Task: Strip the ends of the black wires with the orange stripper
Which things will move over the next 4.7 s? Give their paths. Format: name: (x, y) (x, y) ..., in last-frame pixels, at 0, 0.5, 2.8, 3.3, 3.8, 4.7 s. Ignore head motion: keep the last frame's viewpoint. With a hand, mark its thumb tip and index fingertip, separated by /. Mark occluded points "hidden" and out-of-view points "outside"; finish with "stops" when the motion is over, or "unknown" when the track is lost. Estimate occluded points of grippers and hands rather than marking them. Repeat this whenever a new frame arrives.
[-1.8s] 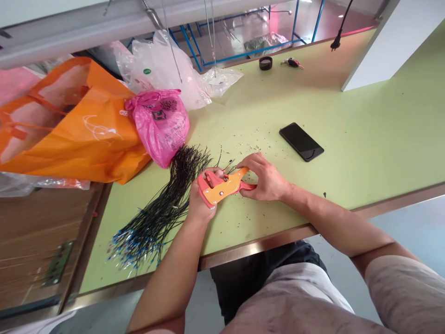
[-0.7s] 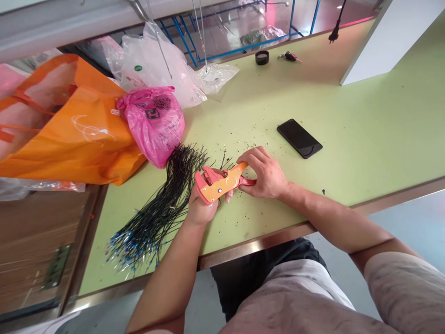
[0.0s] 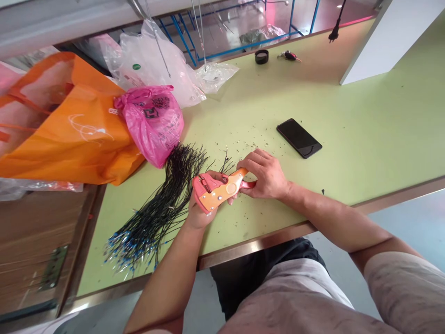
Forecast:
orange and red wire stripper: (221, 190) (221, 188) (216, 184) (215, 186) (218, 188) (251, 148)
left hand: (210, 191)/(222, 181) (210, 177)/(215, 177) unknown
right hand: (229, 186)/(237, 171) (230, 186)/(235, 168) (227, 193)/(232, 164) (225, 195)/(233, 170) (226, 196)/(233, 170) (254, 142)/(241, 158)

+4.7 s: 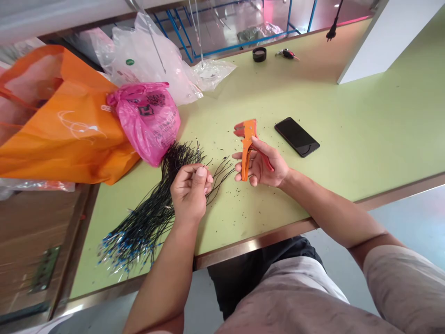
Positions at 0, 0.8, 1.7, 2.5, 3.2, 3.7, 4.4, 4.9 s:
orange and red wire stripper: (249, 147) (225, 152) (212, 173) (247, 133) (250, 134) (242, 142) (223, 155) (212, 183)
small bunch of black wires: (202, 188) (203, 188) hidden (218, 183) (215, 180) (216, 179) (208, 183) hidden
right hand: (252, 140)/(239, 157) (233, 176)/(240, 153) (227, 181)/(231, 159) (244, 167)/(241, 157) (242, 171)/(242, 163) (239, 180)/(237, 171) (233, 174)/(235, 155) (227, 189)/(229, 163)

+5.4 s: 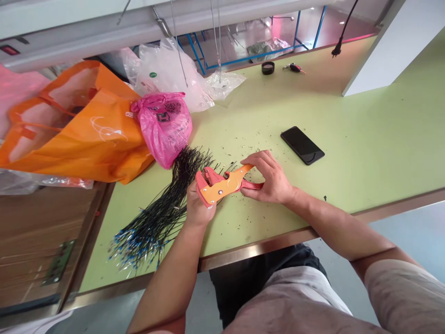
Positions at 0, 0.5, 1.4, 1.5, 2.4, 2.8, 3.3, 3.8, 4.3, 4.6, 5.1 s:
orange and red wire stripper: (222, 186) (223, 188) (222, 190) (222, 189) (222, 183) (222, 187) (221, 188) (221, 185) (246, 151) stops
left hand: (208, 186)/(212, 181) (198, 186)/(212, 181) (199, 181)/(211, 178) (195, 182)/(211, 178) (211, 184)/(213, 180) (204, 181)/(212, 182) (200, 182)/(211, 181) (217, 186)/(214, 184) (238, 193)/(236, 186) (237, 185)/(238, 174) (232, 180)/(234, 177)
right hand: (240, 184)/(241, 166) (236, 188)/(241, 169) (233, 191)/(240, 168) (233, 189)/(240, 168) (234, 189)/(243, 175) (232, 188)/(239, 169) (232, 190)/(238, 169) (233, 186)/(243, 176) (242, 178)/(242, 167) (240, 181)/(243, 170) (237, 182)/(242, 172)

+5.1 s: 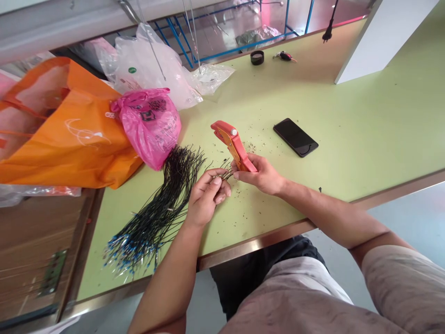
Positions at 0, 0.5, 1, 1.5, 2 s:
orange and red wire stripper: (236, 148) (237, 147) (232, 153) (215, 197) (216, 183)
left hand: (223, 177)/(226, 174) (226, 177)/(228, 174) (225, 174)/(222, 175) (216, 172)/(214, 174) (194, 178)/(207, 179)
right hand: (230, 178)/(234, 168) (232, 180)/(234, 167) (232, 187)/(233, 176) (233, 192)/(227, 179) (239, 181)/(230, 169)

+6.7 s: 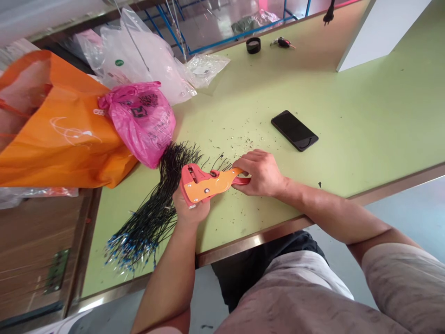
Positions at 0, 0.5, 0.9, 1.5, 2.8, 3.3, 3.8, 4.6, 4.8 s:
orange and red wire stripper: (211, 185) (237, 133) (264, 110) (261, 111) (259, 113) (259, 111) (263, 108) stops
large bundle of black wires with blue tips: (155, 206) (155, 206) (155, 206) (155, 206) (181, 203) (180, 210) (169, 209) (163, 211) (161, 209)
small bunch of black wires: hidden (206, 182) (215, 171) hidden hidden hidden hidden hidden hidden
right hand: (229, 178)/(236, 174) (227, 158)/(237, 154) (244, 131)/(249, 136) (242, 133)/(248, 137) (242, 133)/(250, 137) (242, 133)/(249, 137) (246, 128)/(254, 132) (247, 129)/(253, 130) (248, 126)/(255, 129)

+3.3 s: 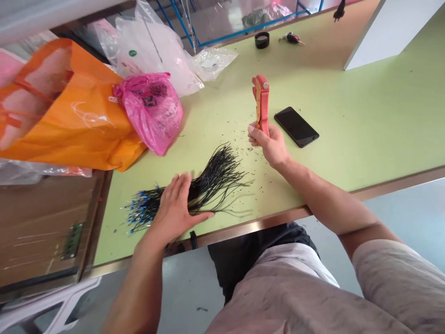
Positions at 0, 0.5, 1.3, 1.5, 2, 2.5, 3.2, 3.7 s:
orange and red wire stripper: (261, 107) (266, 104) (266, 103) (267, 102) (270, 99) (273, 94) (286, 87) (337, 55)
large bundle of black wires with blue tips: (183, 195) (173, 194) (167, 196) (165, 194) (162, 199) (157, 204) (168, 170) (243, 202)
left hand: (211, 212)/(194, 176) (193, 193)/(194, 184) (184, 195)/(183, 190) (180, 193)/(178, 189) (183, 193)/(175, 182) (173, 201)/(172, 196) (183, 162)/(176, 162) (253, 199)/(259, 199)
right hand: (243, 126)/(251, 131) (248, 122)/(255, 127) (249, 123)/(255, 125) (250, 120)/(257, 124) (250, 120)/(258, 123) (253, 115)/(259, 120) (262, 106)/(266, 113) (297, 79)/(293, 86)

